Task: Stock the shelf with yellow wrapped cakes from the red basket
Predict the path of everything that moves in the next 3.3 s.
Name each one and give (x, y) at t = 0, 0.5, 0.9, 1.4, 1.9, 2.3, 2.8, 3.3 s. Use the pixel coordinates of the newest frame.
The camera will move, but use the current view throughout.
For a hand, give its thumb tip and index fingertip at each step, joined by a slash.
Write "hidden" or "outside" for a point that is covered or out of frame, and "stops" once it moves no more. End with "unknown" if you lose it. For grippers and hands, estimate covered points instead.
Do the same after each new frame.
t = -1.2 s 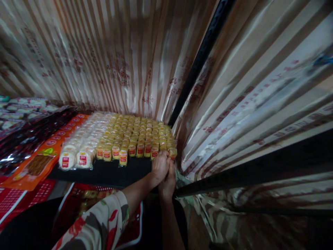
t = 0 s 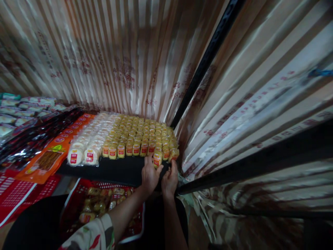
yellow wrapped cake: (157, 159) (167, 157) stops
left hand: (159, 165)/(153, 154) (169, 162)/(165, 149) (168, 161)/(165, 153) (166, 160)/(164, 157) (166, 160)/(164, 160) (166, 161)/(167, 160) (166, 161)/(167, 160) (167, 162)/(167, 163)

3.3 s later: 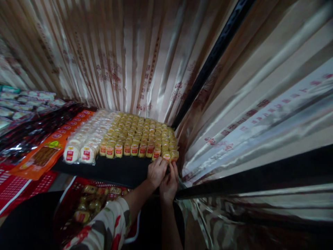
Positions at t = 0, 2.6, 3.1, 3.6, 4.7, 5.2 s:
yellow wrapped cake: hidden hidden hidden (101, 209) (142, 175) (146, 156)
left hand: (166, 163)/(166, 164) (86, 218)/(89, 209) (86, 212)/(87, 209) (97, 202)/(97, 203) (136, 183)/(135, 173) (143, 161)/(142, 158)
right hand: (170, 174)/(170, 163) (104, 224)/(102, 227) unknown

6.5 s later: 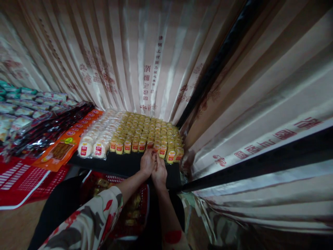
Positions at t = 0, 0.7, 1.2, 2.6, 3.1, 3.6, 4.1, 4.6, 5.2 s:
left hand: (154, 154)/(155, 153) (154, 152)/(156, 150) (154, 150)/(156, 148) (153, 154)/(151, 147) (154, 153)/(152, 146) (154, 153)/(153, 146) (154, 153)/(153, 145) (154, 155)/(153, 149) (146, 159)/(145, 150)
right hand: (156, 163)/(157, 153) (157, 161)/(156, 152) (157, 160)/(157, 149) (153, 156)/(156, 148) (154, 156)/(156, 149) (153, 155)/(156, 148) (153, 155)/(156, 148) (155, 156)/(155, 148) (150, 158)/(151, 148)

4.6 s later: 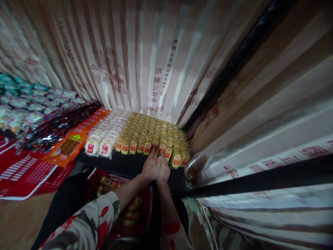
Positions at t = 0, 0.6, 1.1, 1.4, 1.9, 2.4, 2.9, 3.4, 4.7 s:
left hand: (160, 158)/(159, 151) (152, 161)/(151, 152) (153, 160)/(151, 152) (153, 159)/(152, 152) (152, 160)/(152, 152) (152, 160)/(152, 152) (151, 162)/(153, 153) (157, 162)/(161, 153) (159, 165)/(162, 156)

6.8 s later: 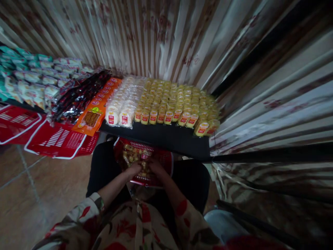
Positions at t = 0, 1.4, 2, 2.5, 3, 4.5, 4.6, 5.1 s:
yellow wrapped cake: hidden (185, 134) (194, 124) stops
yellow wrapped cake: hidden hidden hidden hidden hidden (140, 159) (142, 159) (148, 159)
left hand: (142, 169)/(147, 166) (184, 134)/(185, 130) (191, 126)/(192, 117) (192, 132)/(196, 129) (179, 138)/(184, 135) (137, 162)/(141, 157) (137, 161)/(142, 157) (147, 163)/(149, 158)

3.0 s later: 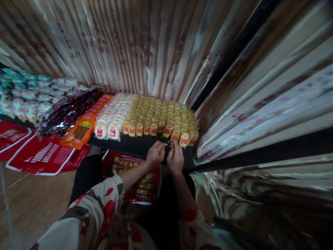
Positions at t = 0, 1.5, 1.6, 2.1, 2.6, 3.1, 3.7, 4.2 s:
yellow wrapped cake: hidden (129, 172) (131, 172) (134, 172) (152, 154) (166, 134) stops
left hand: (163, 148)/(168, 146) (125, 175)/(131, 170) (126, 175)/(131, 170) (133, 175)/(135, 171) (149, 159)/(150, 154) (162, 138)/(161, 134) (163, 139)/(162, 135) (165, 139)/(164, 137)
right hand: (173, 150)/(172, 140) (129, 174)/(127, 170) (132, 174)/(129, 171) (138, 170)/(137, 168) (153, 161)/(155, 152) (171, 147)/(169, 140) (171, 146)/(170, 138) (172, 145)/(172, 137)

